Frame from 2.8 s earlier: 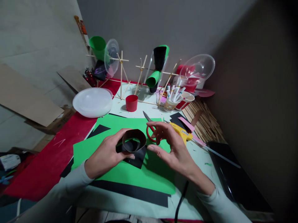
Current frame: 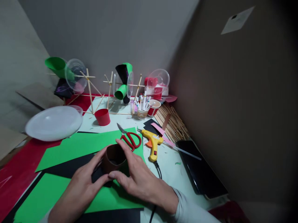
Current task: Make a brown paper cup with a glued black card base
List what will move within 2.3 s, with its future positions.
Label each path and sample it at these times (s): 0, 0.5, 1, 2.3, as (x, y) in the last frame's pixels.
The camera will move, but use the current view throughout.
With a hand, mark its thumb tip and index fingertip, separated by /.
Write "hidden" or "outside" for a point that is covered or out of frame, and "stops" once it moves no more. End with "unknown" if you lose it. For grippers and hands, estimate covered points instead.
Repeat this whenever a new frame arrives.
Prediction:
brown paper tube: (115, 159) (110, 164) (108, 160) (109, 159)
left hand: (108, 167)/(111, 147) (105, 170)/(111, 146) (107, 166)/(110, 157) (108, 166)/(112, 155)
right hand: (110, 177)/(116, 140) (108, 178)/(112, 146) (113, 176)/(112, 146) (123, 172)/(113, 148)

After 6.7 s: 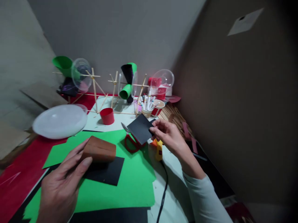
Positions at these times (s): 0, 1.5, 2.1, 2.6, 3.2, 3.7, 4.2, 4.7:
brown paper tube: (100, 151) (96, 158) (104, 161) (99, 170) (107, 173) (105, 170) (106, 168) (105, 167)
black card square: (140, 128) (114, 152) (114, 164) (107, 178) stops
left hand: (89, 158)/(91, 151) (107, 163)/(99, 168) (107, 166)/(102, 146) (105, 177)/(100, 155) (109, 180)/(110, 156) (86, 181)/(87, 159) (89, 189)/(104, 177) (100, 178)/(104, 179)
right hand: (152, 126)/(153, 129) (109, 167)/(113, 140) (111, 171)/(111, 150) (111, 176)/(107, 158) (112, 184)/(108, 171) (111, 181)/(111, 184) (108, 182)/(109, 182) (132, 145)/(130, 136)

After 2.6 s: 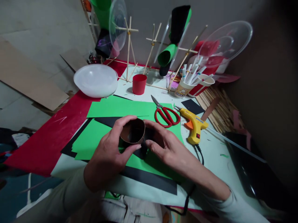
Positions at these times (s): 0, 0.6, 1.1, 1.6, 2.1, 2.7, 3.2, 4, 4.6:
brown paper tube: (133, 133) (143, 137) (141, 134) (142, 133) (140, 132) (139, 131) (139, 132) stops
left hand: (138, 141)/(136, 118) (140, 145)/(146, 122) (119, 139)/(121, 120) (125, 146)/(140, 140) (135, 140)/(138, 142) (136, 143)/(136, 144) (135, 142)/(136, 145) (141, 147)/(142, 147) (139, 143)/(140, 145)
right hand: (145, 142)/(139, 124) (151, 149)/(146, 136) (148, 146)/(146, 149) (145, 146)/(144, 147) (181, 114)/(182, 102) (164, 128)/(154, 126) (162, 136)/(152, 133) (218, 122)/(215, 127) (194, 127)/(204, 128)

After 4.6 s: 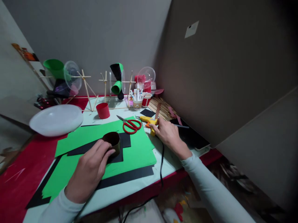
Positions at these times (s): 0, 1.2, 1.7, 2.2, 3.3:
brown paper tube: (112, 143) (114, 140) (114, 141) (114, 140) (119, 142)
yellow hot glue gun: (151, 123) (157, 130) (153, 134) (150, 138) (140, 144)
left hand: (113, 149)/(115, 151) (116, 148)/(118, 144) (116, 150)/(117, 146) (115, 148)/(118, 149) (115, 145)/(123, 129)
right hand: (150, 125)/(157, 124) (152, 139)/(151, 140) unknown

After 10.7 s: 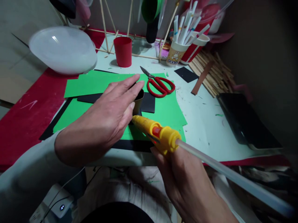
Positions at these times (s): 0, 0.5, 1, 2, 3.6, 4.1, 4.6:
brown paper tube: (138, 102) (138, 102) (136, 102) (137, 102) (134, 104) (127, 105) (133, 107)
black card square: (138, 113) (138, 113) (138, 113) (138, 113) (138, 113) (138, 113) (128, 118)
yellow hot glue gun: (157, 133) (157, 133) (181, 120) (248, 85) (180, 85) stops
left hand: (132, 109)/(152, 85) (131, 108)/(151, 85) (132, 108)/(150, 86) (135, 110)/(148, 84) (138, 107)/(149, 75) (106, 122)/(102, 120) (111, 122)/(111, 124)
right hand: (157, 150)/(158, 159) (157, 150)/(150, 147) unknown

